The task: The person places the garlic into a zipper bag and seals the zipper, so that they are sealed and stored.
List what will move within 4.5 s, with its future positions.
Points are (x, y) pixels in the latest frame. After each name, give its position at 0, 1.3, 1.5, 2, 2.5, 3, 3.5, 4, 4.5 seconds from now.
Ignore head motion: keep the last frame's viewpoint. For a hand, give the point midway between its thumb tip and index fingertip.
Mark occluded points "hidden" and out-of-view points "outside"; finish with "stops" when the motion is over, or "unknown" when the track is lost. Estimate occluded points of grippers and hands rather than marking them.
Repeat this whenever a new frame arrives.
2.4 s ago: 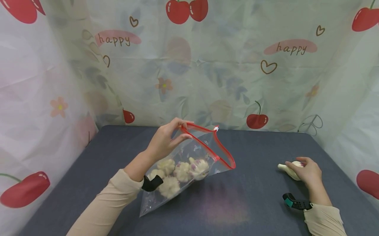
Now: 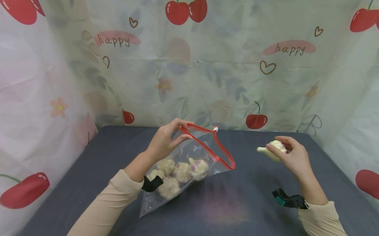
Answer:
white garlic bulb with stem: (275, 150) (245, 143) (240, 143) (231, 141) (220, 141) (214, 142) (186, 180) stops
right hand: (269, 140) (238, 136) (233, 136) (224, 135) (212, 135) (206, 135) (203, 140) (211, 139) (220, 135)

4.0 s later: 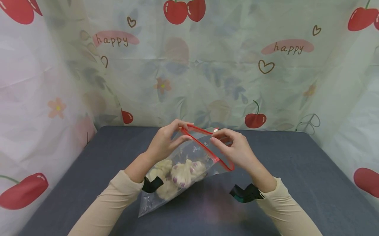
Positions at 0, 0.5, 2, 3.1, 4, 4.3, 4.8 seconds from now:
left hand: (190, 134) (192, 136) (240, 195) (218, 214) (208, 216) (209, 217) (224, 166)
right hand: (210, 139) (219, 134) (227, 144) (232, 153) (232, 158) (235, 156) (233, 154)

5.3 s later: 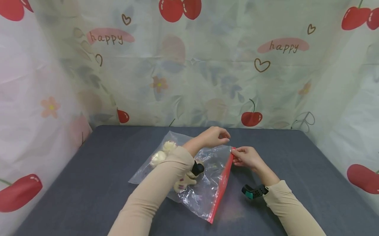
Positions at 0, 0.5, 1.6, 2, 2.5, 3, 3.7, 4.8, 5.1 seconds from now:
right hand: (229, 151) (229, 150) (228, 150) (227, 153) (225, 156) (224, 158) (223, 163) (220, 172) (218, 175)

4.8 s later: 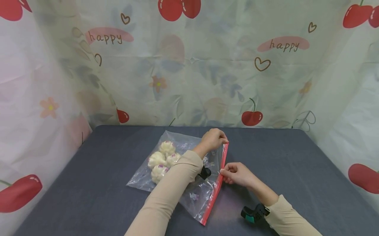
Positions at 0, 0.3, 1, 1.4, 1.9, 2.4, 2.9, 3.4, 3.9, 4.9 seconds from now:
left hand: (226, 141) (226, 140) (225, 139) (225, 138) (224, 137) (223, 135) (222, 134) stops
right hand: (220, 172) (218, 175) (216, 183) (215, 187) (214, 192) (213, 196) (212, 202) (212, 204) (211, 208) (210, 216)

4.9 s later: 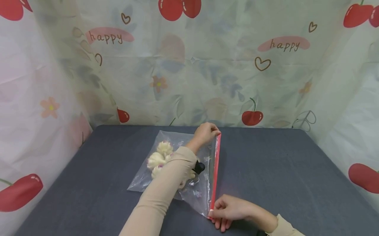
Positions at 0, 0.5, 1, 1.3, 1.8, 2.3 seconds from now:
clear zipper bag with red seal: (183, 170) (185, 169) (183, 169) (184, 168) (188, 168) (194, 168)
left hand: (219, 133) (194, 128) (150, 143) (153, 156) (156, 161) (160, 162)
right hand: (210, 216) (215, 195) (217, 179) (218, 174) (225, 167) (231, 167)

